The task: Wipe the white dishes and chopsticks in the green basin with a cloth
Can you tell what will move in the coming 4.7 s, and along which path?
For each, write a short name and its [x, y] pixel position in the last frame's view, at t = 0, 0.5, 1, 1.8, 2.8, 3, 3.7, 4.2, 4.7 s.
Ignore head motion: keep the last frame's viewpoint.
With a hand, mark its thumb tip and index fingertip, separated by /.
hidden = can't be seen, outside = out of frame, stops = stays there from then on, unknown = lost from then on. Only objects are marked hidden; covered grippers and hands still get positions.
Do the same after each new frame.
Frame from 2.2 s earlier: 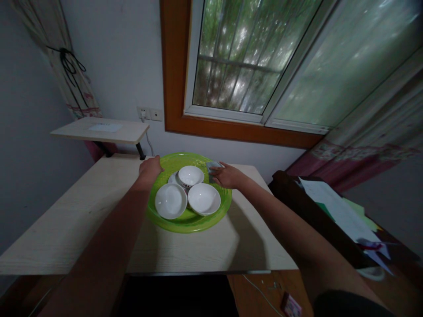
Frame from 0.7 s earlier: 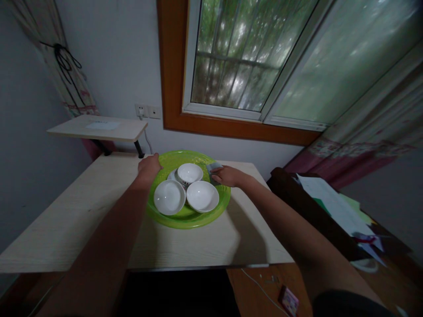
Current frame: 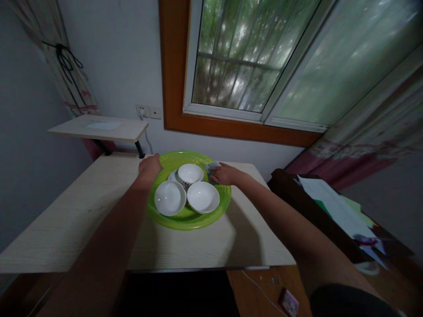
gray cloth: [212, 168] [215, 169] [221, 178] hidden [216, 169] [220, 179] [211, 169] [214, 176] [218, 180]
right hand: [211, 178]/[213, 182] [213, 179]/[212, 184] [223, 189]/[217, 188] unknown

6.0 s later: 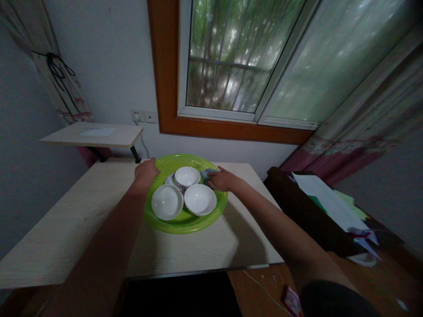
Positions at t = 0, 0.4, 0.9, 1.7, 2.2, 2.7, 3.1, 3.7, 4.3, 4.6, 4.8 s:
gray cloth: [209, 174] [206, 170] [219, 186] [214, 175] [219, 185] [219, 187] [220, 185] [220, 186] [212, 174] [219, 185] [221, 189]
right hand: [209, 183]/[211, 186] [208, 181]/[208, 184] [221, 195]/[218, 199] [218, 182]/[216, 185] [218, 189]/[219, 192] [218, 178]/[216, 177] [219, 192]/[220, 188] [224, 182]/[221, 186] [217, 172]/[217, 173] [222, 183]/[221, 185] [222, 192]/[221, 191]

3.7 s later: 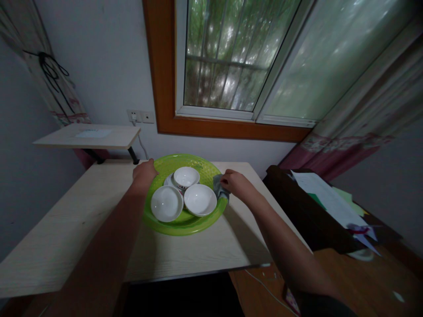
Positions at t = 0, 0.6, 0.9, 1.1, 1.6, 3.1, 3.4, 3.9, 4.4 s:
gray cloth: [220, 186] [212, 174] [219, 185] [221, 189] [221, 189] [218, 185] [206, 172] [205, 177] [211, 185]
right hand: [224, 182]/[221, 186] [216, 172]/[216, 173] [222, 183]/[221, 185] [222, 192]/[221, 191] [224, 189]/[222, 192] [221, 182]/[219, 184] [210, 172]/[208, 174] [208, 182]/[207, 183] [216, 192]/[216, 189]

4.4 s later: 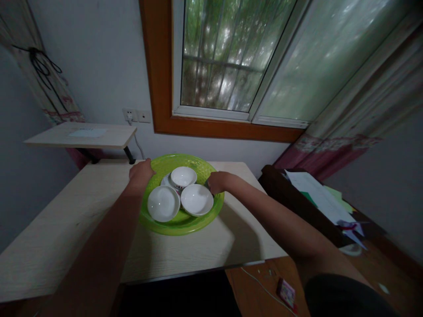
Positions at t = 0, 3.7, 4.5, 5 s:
white bowl: [197, 200] [197, 200] [196, 197] [177, 169]
left hand: [154, 173]/[150, 166] [167, 160]/[165, 159] [192, 183]/[192, 183] [165, 163]/[166, 162]

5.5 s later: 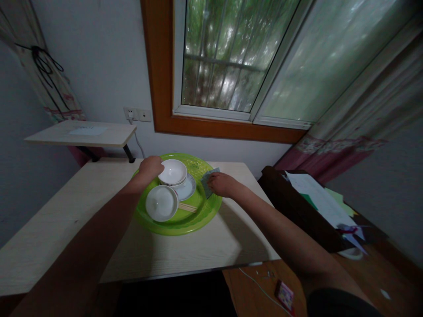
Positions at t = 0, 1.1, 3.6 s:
gray cloth: [208, 182] [204, 196] [197, 170]
right hand: [212, 188]/[212, 190] [206, 199]/[209, 199] [203, 181]/[201, 181]

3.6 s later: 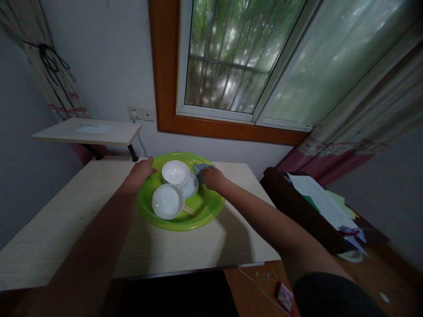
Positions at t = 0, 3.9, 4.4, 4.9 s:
gray cloth: [200, 170] [202, 170] [206, 199] [211, 192]
green plastic basin: [181, 191] [186, 181] stops
left hand: [156, 171]/[153, 162] [159, 162]/[162, 152] stops
right hand: [206, 181]/[204, 181] [208, 179]/[206, 179] [208, 195]/[215, 196] unknown

